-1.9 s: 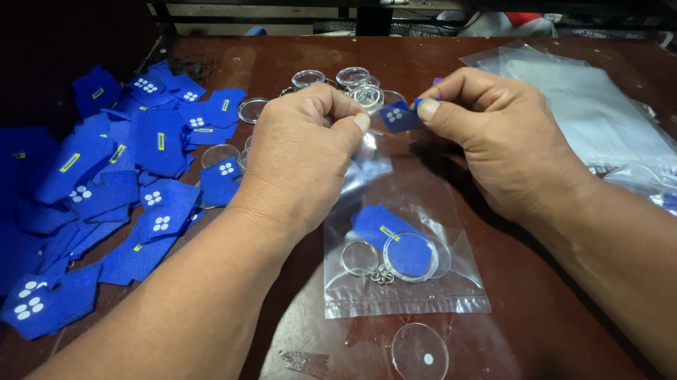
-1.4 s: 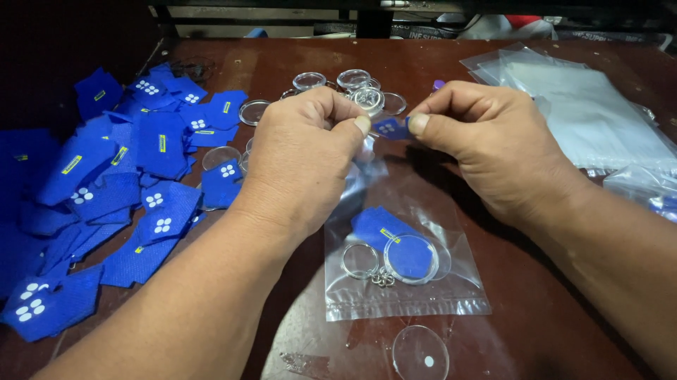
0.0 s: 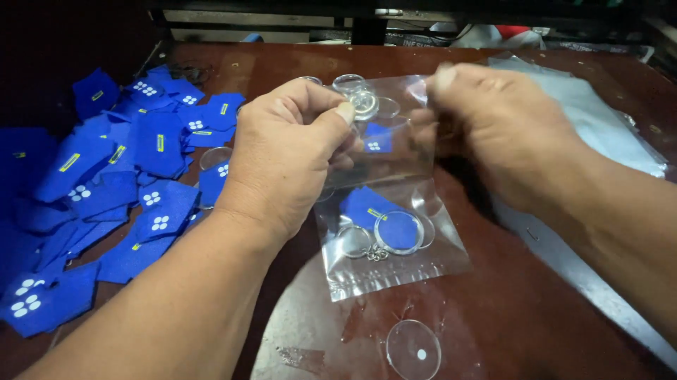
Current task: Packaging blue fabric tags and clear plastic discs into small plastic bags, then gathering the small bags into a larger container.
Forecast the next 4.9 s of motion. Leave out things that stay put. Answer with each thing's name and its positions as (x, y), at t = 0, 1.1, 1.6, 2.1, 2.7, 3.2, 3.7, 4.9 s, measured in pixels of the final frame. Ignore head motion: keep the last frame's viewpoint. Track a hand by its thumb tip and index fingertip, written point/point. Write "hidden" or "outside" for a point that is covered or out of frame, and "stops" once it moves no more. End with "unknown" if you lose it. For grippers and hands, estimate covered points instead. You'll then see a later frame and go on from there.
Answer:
small blue fabric tag with four white dots: (378, 139) (381, 160) (410, 133) (424, 123) (401, 141) (427, 129) (429, 120) (404, 63)
right hand: (425, 78)/(427, 102) (392, 165)/(377, 155) (416, 126)/(414, 139) (425, 125)/(424, 111) (398, 149)/(399, 135) (429, 114)/(427, 119) (422, 136)/(409, 114) (406, 58)/(416, 63)

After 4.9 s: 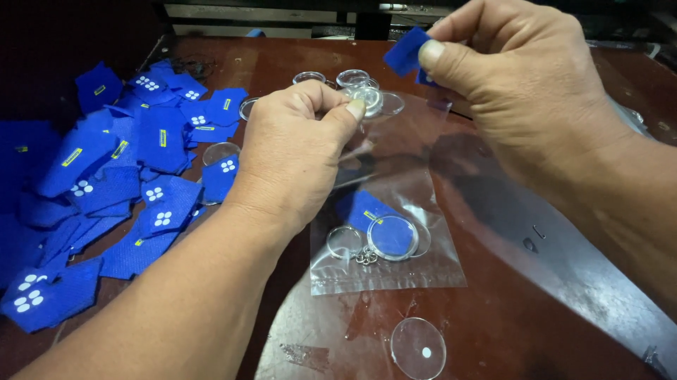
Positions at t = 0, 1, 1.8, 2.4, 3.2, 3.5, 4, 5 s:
small blue fabric tag with four white dots: (413, 56) (402, 66) (392, 91) (393, 103) (411, 194) (402, 201) (436, 145) (404, 81)
right hand: (413, 51)/(425, 56) (407, 56)/(405, 53) (399, 98)/(399, 82) (416, 95)/(414, 70) (448, 83)/(457, 77) (415, 222)/(402, 191) (451, 145)/(440, 132) (422, 73)/(430, 77)

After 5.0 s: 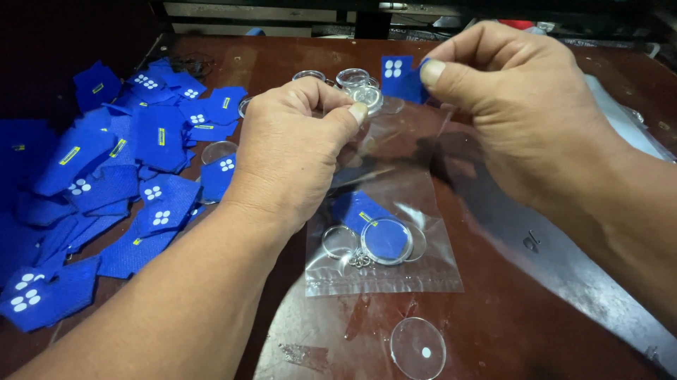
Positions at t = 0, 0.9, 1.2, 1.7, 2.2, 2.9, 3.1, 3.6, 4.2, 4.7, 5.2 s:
small blue fabric tag with four white dots: (403, 79) (396, 89) (404, 98) (403, 72) (415, 77) (400, 100) (398, 115) (417, 73) (404, 104) (407, 89) (407, 71)
right hand: (421, 71)/(429, 75) (407, 90)/(423, 91) (411, 99)/(430, 94) (413, 71)/(433, 75) (428, 69)/(444, 79) (411, 98)/(428, 105) (410, 117)/(416, 130) (437, 66)/(446, 67) (410, 117)/(417, 103) (410, 100)/(409, 94) (411, 81)/(409, 74)

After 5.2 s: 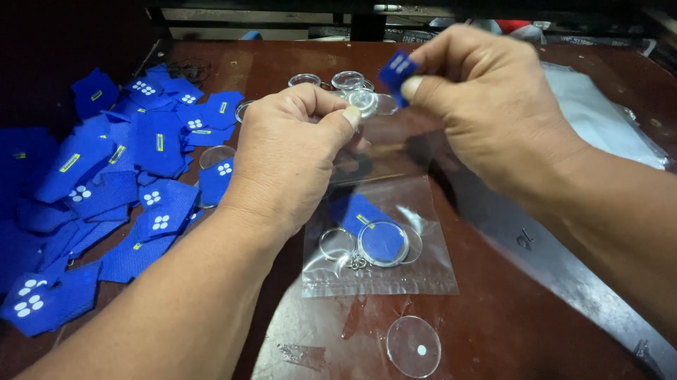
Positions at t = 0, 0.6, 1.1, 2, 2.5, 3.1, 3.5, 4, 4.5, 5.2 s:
clear plastic bag with keychain parts: (376, 198) (376, 201) (376, 201) (375, 198) (375, 197) (389, 95) (405, 138) (413, 142) (434, 145) (421, 146)
small blue fabric tag with four white dots: (399, 76) (402, 80) (394, 97) (400, 96) (397, 120) (429, 32) (424, 103) (435, 103) (448, 119) (432, 174)
left hand: (356, 114)/(358, 123) (359, 117)/(360, 125) (355, 115)/(356, 123) (353, 111)/(355, 124) (352, 105)/(352, 117) (338, 65)/(334, 46) (384, 79)/(365, 84) (378, 37)/(372, 51) outside/(428, 25) (403, 127)/(388, 155)
right hand: (403, 85)/(401, 79) (399, 88)/(405, 88) (392, 103)/(394, 108) (407, 109)/(401, 57) (406, 106)/(402, 68) outside (444, 27)/(450, 37) (457, 22)/(460, 31) (474, 116)/(468, 105) (440, 106)/(469, 95)

